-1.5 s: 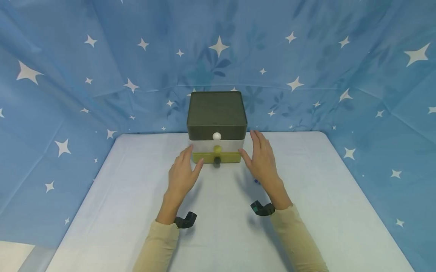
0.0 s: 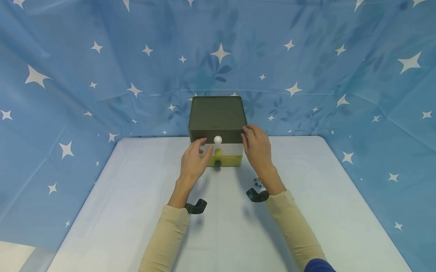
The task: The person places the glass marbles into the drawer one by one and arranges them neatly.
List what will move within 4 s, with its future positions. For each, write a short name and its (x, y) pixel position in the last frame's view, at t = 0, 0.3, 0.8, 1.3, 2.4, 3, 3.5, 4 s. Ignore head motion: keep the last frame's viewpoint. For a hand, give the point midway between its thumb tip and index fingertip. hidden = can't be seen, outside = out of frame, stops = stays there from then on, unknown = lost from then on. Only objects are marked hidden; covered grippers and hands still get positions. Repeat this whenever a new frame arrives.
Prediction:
left hand: (212, 143) (214, 143) (218, 143) (221, 144) (221, 143) (221, 143) stops

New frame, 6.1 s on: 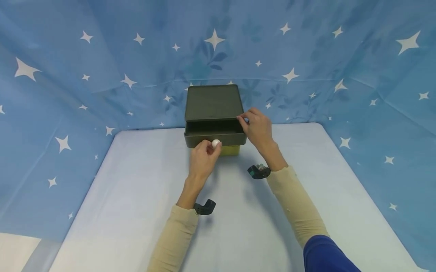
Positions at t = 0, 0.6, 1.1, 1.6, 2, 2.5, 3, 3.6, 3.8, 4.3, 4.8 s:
left hand: (221, 148) (220, 152) (220, 154) (219, 154) (199, 146) (190, 140) stops
right hand: (243, 117) (242, 118) (243, 118) (243, 118) (243, 117) (248, 116) (263, 121) (270, 140) (272, 148) (273, 160) (272, 167)

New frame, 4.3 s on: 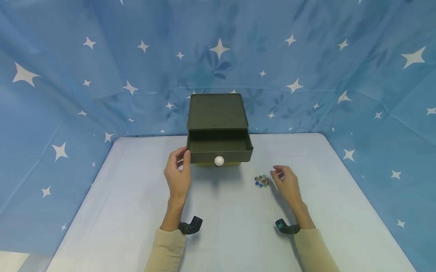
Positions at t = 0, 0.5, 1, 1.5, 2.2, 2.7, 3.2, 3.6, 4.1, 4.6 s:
greenish glass marble: (268, 184) (268, 184) (270, 182) (268, 183) (269, 184) (268, 184) (269, 184) (270, 181) (269, 179) (268, 172)
right hand: (277, 170) (275, 177) (276, 181) (274, 183) (274, 183) (273, 185) (275, 185) (276, 182) (275, 180) (274, 172)

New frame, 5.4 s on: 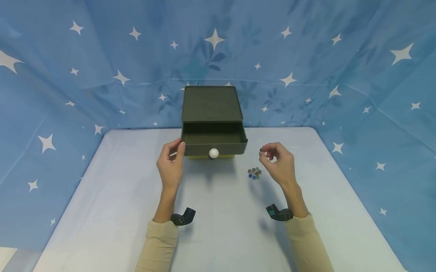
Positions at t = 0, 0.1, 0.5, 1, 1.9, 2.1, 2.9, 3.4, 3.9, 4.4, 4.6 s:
greenish glass marble: (261, 150) (260, 147) (248, 137) (242, 138) (244, 139) hidden hidden hidden hidden hidden hidden
right hand: (267, 151) (266, 148) (252, 140) (247, 140) (249, 141) (250, 141) (255, 143) (259, 145) (264, 146) (266, 150) (266, 151)

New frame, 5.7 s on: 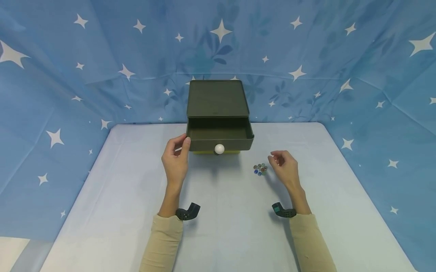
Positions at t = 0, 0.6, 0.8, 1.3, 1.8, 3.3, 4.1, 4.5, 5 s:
reddish glass marble: (266, 168) (266, 168) (266, 168) (266, 168) (266, 167) (267, 167) (269, 166) (268, 161) (268, 156)
right hand: (275, 156) (274, 160) (274, 161) (273, 164) (272, 165) (271, 169) (273, 167) (272, 162) (272, 156)

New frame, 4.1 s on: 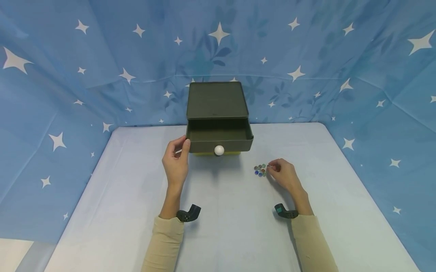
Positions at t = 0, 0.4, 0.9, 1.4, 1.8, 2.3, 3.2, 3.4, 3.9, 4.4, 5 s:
reddish glass marble: (268, 166) (268, 161) (267, 156) (266, 151) (262, 145) (254, 136) (249, 136) (249, 136) hidden hidden hidden
right hand: (273, 168) (272, 162) (272, 157) (270, 151) (267, 146) (258, 137) (253, 137) (254, 137) (260, 138) (266, 139) (270, 145)

